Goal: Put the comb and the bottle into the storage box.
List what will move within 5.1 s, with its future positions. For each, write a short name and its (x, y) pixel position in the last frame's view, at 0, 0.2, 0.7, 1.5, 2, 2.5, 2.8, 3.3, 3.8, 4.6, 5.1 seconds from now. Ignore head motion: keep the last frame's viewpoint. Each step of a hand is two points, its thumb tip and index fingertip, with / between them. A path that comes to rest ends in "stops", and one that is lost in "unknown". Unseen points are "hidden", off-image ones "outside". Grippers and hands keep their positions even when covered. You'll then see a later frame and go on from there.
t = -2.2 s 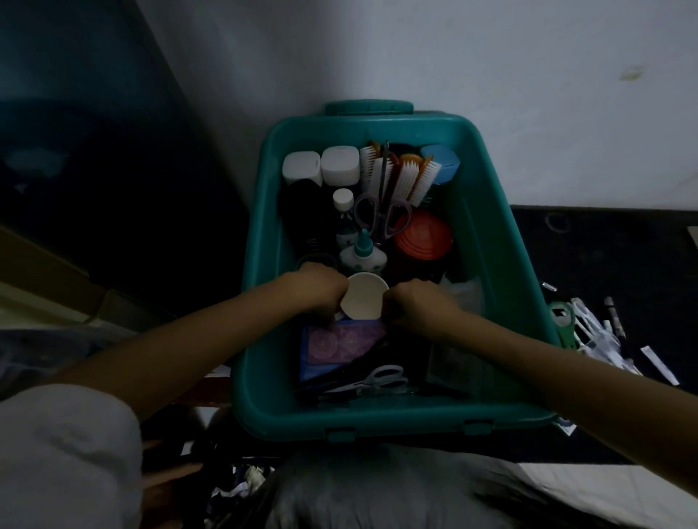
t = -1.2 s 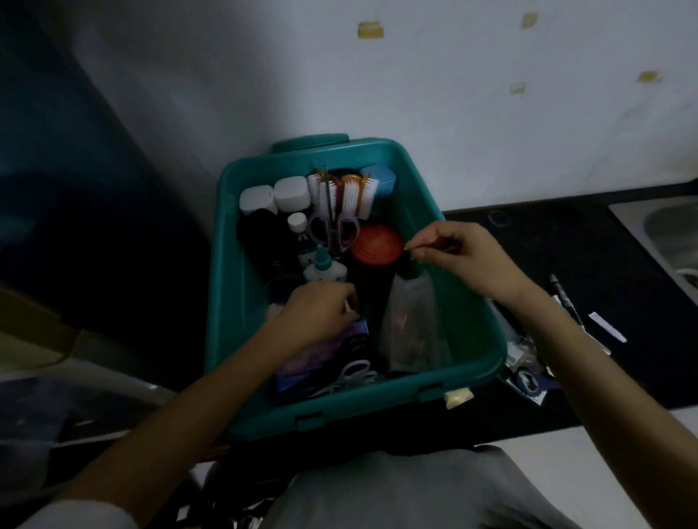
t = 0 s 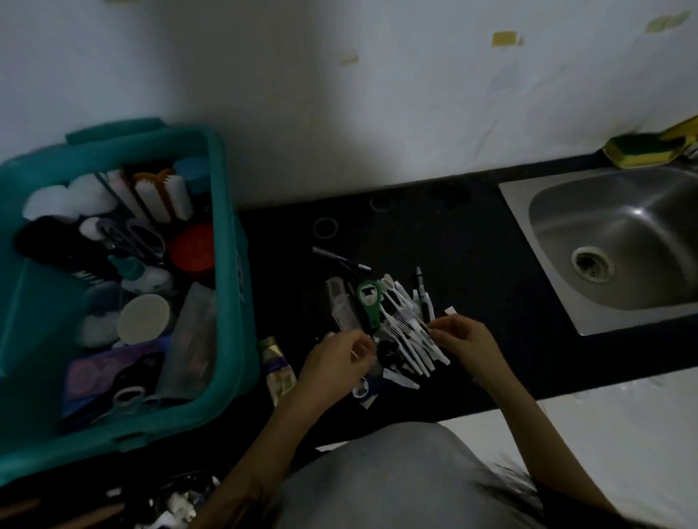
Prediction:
clear plastic comb: (401, 320) (401, 320) (401, 320) (401, 329) (434, 342) (424, 341) (425, 340) (428, 334) (434, 327) (444, 329) (438, 330)
clear plastic combs: (342, 305) (342, 305) (342, 305) (342, 305) (342, 305) (349, 314) (346, 311) (366, 310) (393, 317) (400, 333) (423, 327)
left hand: (374, 354)/(374, 350) (399, 377)/(400, 369) (398, 348)/(398, 331) (394, 341)/(386, 334) (392, 329)/(388, 327) (362, 324)/(328, 303) (355, 307)/(342, 311) (376, 299)/(367, 298) (402, 322)/(396, 308) (406, 331)/(396, 319) (411, 328)/(418, 316)
right hand: (430, 333)/(427, 328) (429, 341)/(425, 334) (419, 343)/(415, 340) (412, 330)/(408, 326) (422, 315)/(408, 318) (412, 320)/(399, 321) (416, 323)/(401, 323) (411, 317)/(399, 315) (405, 323)/(406, 308) (426, 304)/(415, 308) (422, 306)/(406, 316)

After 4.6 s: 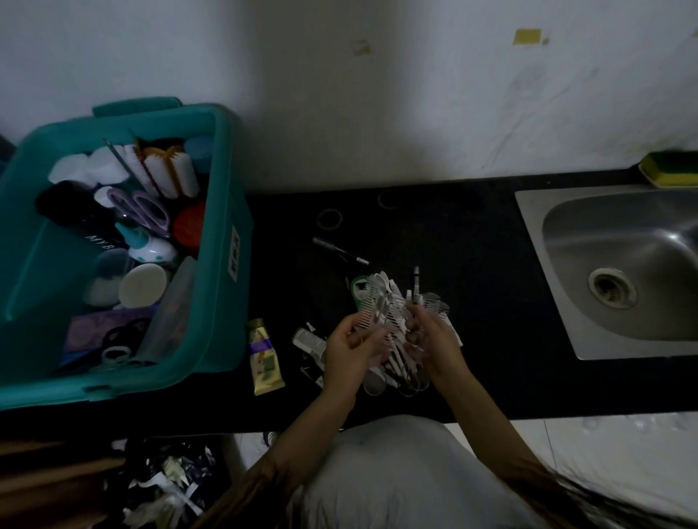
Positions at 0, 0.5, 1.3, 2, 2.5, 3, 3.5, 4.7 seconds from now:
clear plastic comb: (425, 333) (418, 333) (417, 331) (480, 353) (488, 314) (453, 290) (223, 234) (104, 305)
clear plastic combs: (376, 329) (402, 327) (415, 332) (479, 353) (486, 314) (449, 293) (196, 238) (87, 306)
left hand: (384, 328)/(376, 315) (389, 326)/(399, 315) (429, 366)/(418, 345) (470, 364)/(471, 346) (469, 332)/(472, 335) (433, 310)/(432, 313) (215, 257)/(194, 270) (98, 318)/(103, 300)
right hand: (410, 305)/(399, 307) (405, 306)/(389, 314) (401, 309)/(396, 301) (461, 342)/(459, 337) (480, 288)/(468, 306) (451, 259)/(440, 278) (196, 200)/(180, 222) (118, 306)/(119, 298)

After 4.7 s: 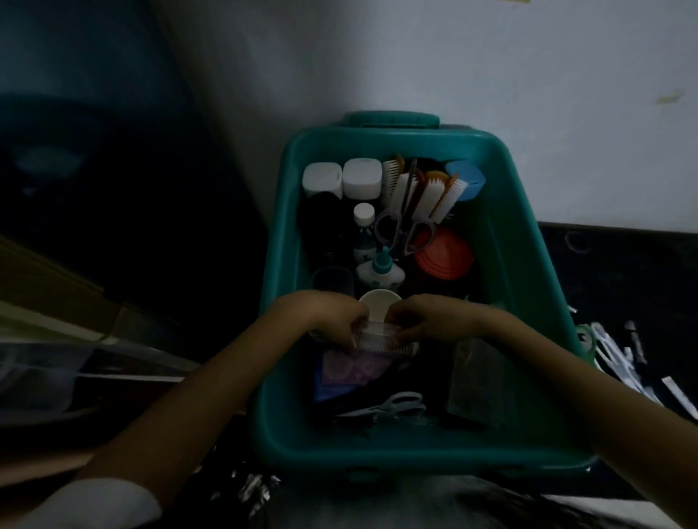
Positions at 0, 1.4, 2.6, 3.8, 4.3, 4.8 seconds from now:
clear plastic comb: (371, 338) (363, 359) (365, 370) (374, 366) (374, 362) (378, 361)
clear plastic combs: (371, 340) (361, 359) (363, 369) (371, 363) (371, 358) (375, 358)
left hand: (354, 350)/(358, 330) (354, 359)/(360, 341) (360, 360)/(363, 349) (354, 369)/(361, 340) (348, 351)/(349, 330) (350, 359)/(365, 331)
right hand: (388, 341)/(390, 333) (387, 346)/(385, 336) (404, 350)/(409, 342) (405, 353)/(402, 344) (403, 348)/(397, 337) (404, 335)/(404, 331)

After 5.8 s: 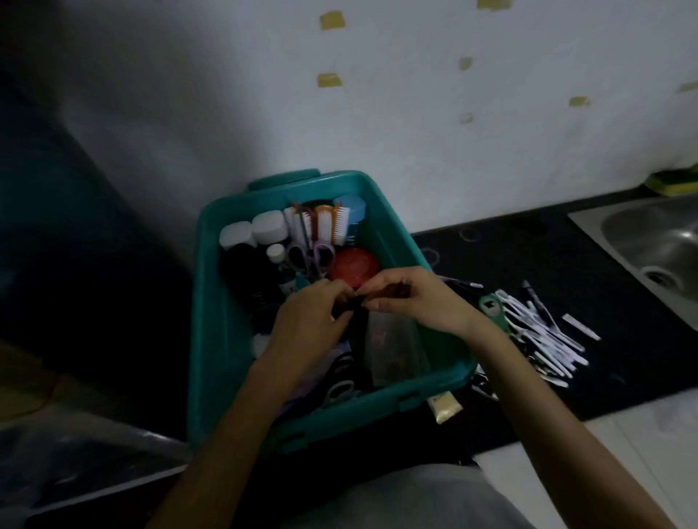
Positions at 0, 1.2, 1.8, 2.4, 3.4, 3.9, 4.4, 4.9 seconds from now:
bunch of black plug adapters: hidden (520, 354) (520, 354) (514, 355) (556, 329) (556, 335) (546, 356) (502, 386)
left hand: (352, 311)/(355, 296) (550, 375)/(554, 369) (548, 389)/(541, 371) (544, 385)/(531, 358) (532, 366)/(531, 361) (534, 329)/(555, 322) (539, 338)/(548, 333) (486, 367)/(505, 374)
right hand: (370, 306)/(359, 295) (567, 350)/(563, 343) (572, 356)/(566, 349) (522, 365)/(503, 333) (549, 310)/(550, 322) (550, 307)/(536, 323) (555, 302)/(550, 327) (523, 355)/(501, 334)

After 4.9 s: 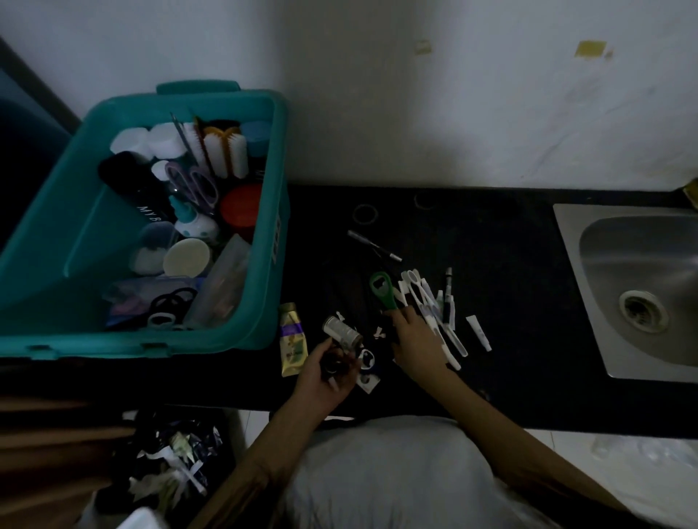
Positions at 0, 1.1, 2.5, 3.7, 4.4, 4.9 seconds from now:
bunch of black plug adapters: (336, 363) (349, 360) (314, 364) (326, 350) (310, 360) (304, 365)
small white bottle: (341, 333) (341, 333) (343, 324) (359, 294) stops
left hand: (338, 341)/(345, 353) (346, 335)/(362, 343) (311, 347)/(318, 345) (324, 330)/(337, 327) (314, 342)/(319, 338) (304, 344)/(312, 341)
right hand: (396, 340)/(386, 314) (354, 341)/(349, 333) (342, 334)/(346, 308) (342, 318)/(327, 313) (335, 333)/(333, 314) (343, 325)/(343, 322)

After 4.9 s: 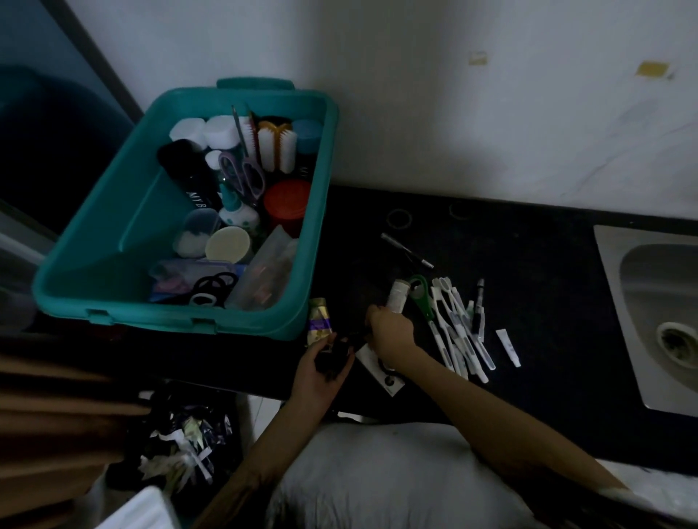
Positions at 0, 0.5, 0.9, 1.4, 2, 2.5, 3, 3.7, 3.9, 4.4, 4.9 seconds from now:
bunch of black plug adapters: (333, 358) (376, 322) (409, 278) (301, 231) (187, 212) (270, 215) (282, 234) hidden hidden hidden hidden
left hand: (334, 338)/(342, 335) (366, 299)/(390, 300) (413, 250)/(430, 254) (312, 200)/(322, 208) (210, 201)/(205, 206) (279, 218)/(283, 219) (282, 231)/(288, 233) (251, 223)/(263, 224) (245, 220)/(257, 224) (236, 213)/(230, 205) (220, 237)/(212, 233)
right hand: (372, 325)/(372, 321) (378, 299)/(374, 288) (439, 254)/(428, 243) (332, 210)/(309, 199) (244, 173)/(227, 166) (271, 173)/(267, 173) (274, 178)/(268, 178) (286, 222)/(295, 219) (283, 223)/(293, 220) (265, 219)/(278, 213) (249, 217)/(245, 214)

